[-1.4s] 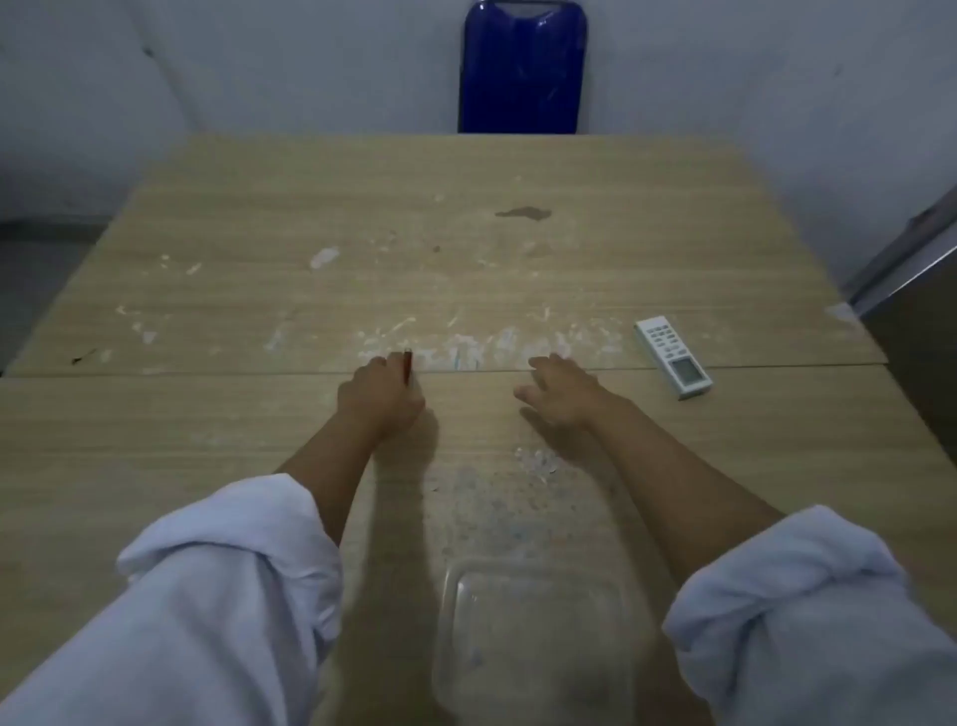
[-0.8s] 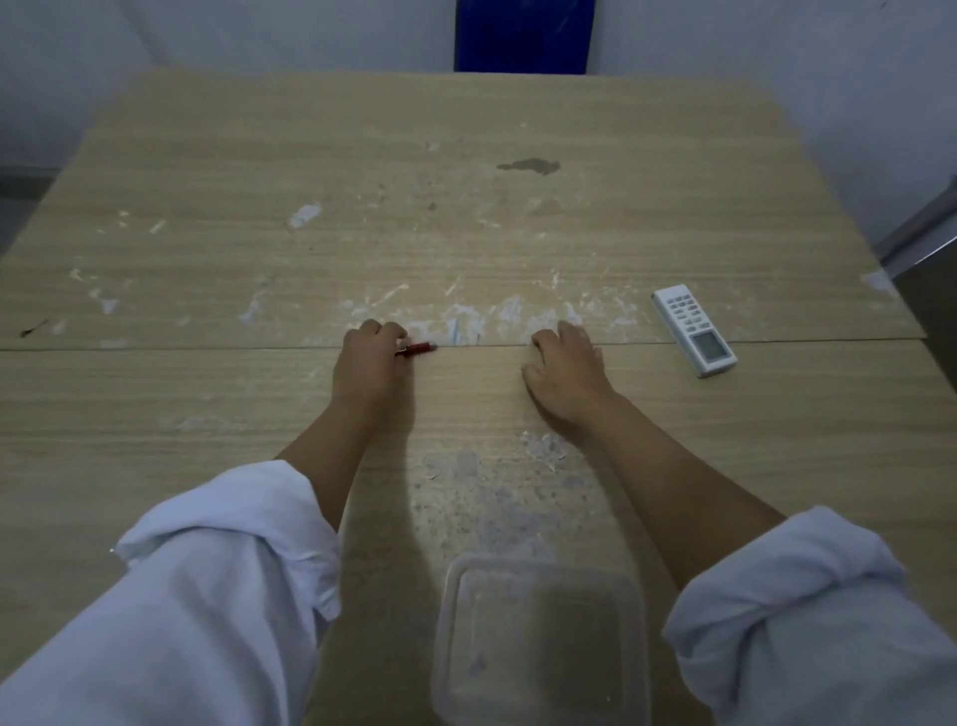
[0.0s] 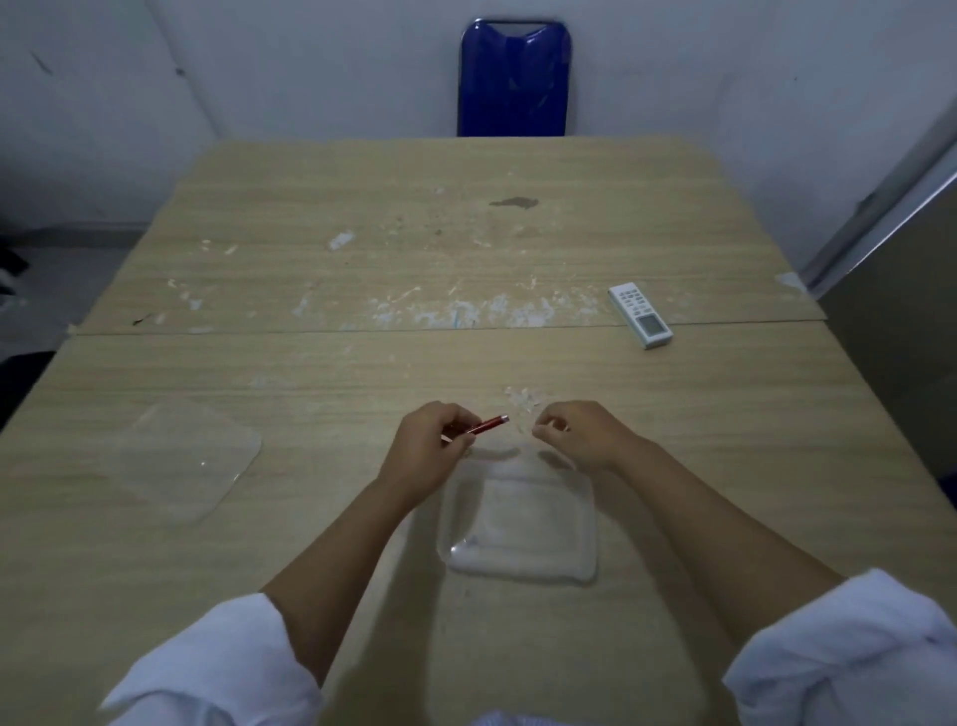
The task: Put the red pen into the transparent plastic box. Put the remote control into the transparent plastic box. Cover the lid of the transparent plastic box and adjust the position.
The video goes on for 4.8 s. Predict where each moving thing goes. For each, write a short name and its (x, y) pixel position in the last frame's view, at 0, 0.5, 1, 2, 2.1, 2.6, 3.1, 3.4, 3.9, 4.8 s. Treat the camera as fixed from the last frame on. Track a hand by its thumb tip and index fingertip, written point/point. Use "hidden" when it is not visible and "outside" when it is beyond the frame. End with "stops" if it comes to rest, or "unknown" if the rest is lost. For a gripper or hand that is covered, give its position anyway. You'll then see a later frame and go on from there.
small red pen: (481, 428) (501, 529) (498, 545) stops
white remote control: (640, 314) (640, 314) (640, 314) (617, 323) (602, 330) (525, 446) (510, 505) stops
transparent plastic lid: (179, 458) (179, 458) (179, 458) (179, 458) (179, 458) (179, 458) (179, 458) (179, 458) (179, 458) (242, 471)
left hand: (469, 439)/(477, 423) (484, 528)/(500, 517) (478, 451)/(480, 446) (451, 411)/(445, 385) (449, 411)/(442, 391) (438, 472)/(436, 465) (428, 512)/(431, 492) (367, 503)/(371, 487) (213, 468)/(220, 450) (189, 460)/(182, 443)
right hand: (534, 429)/(539, 434) (572, 474)/(570, 482) (581, 416)/(587, 433) (626, 350)/(631, 335) (616, 361)/(617, 342) (574, 479)/(558, 457) (570, 530)/(551, 519) (552, 537)/(540, 521) (367, 495)/(364, 485) (290, 486)/(307, 448)

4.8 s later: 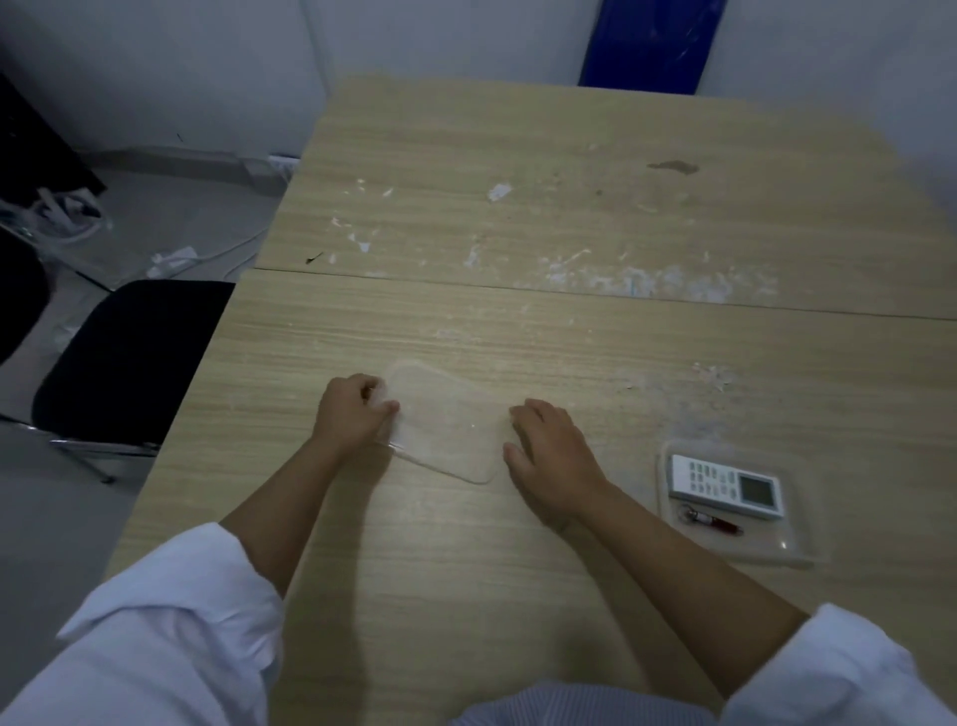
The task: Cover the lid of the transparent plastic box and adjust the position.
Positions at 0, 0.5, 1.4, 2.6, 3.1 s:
transparent plastic lid: (444, 422) (657, 406) (754, 505) (735, 501) (723, 497)
transparent plastic box: (736, 503) (736, 503) (736, 503) (728, 508) (716, 503)
left hand: (395, 406)/(380, 388) (590, 390)/(606, 384) (685, 471)/(677, 447) (719, 480)/(690, 429) (654, 472)/(649, 448)
right hand: (508, 442)/(513, 406) (734, 382)/(708, 396) (834, 538)/(840, 523) (766, 502)/(778, 456) (811, 504)/(804, 491)

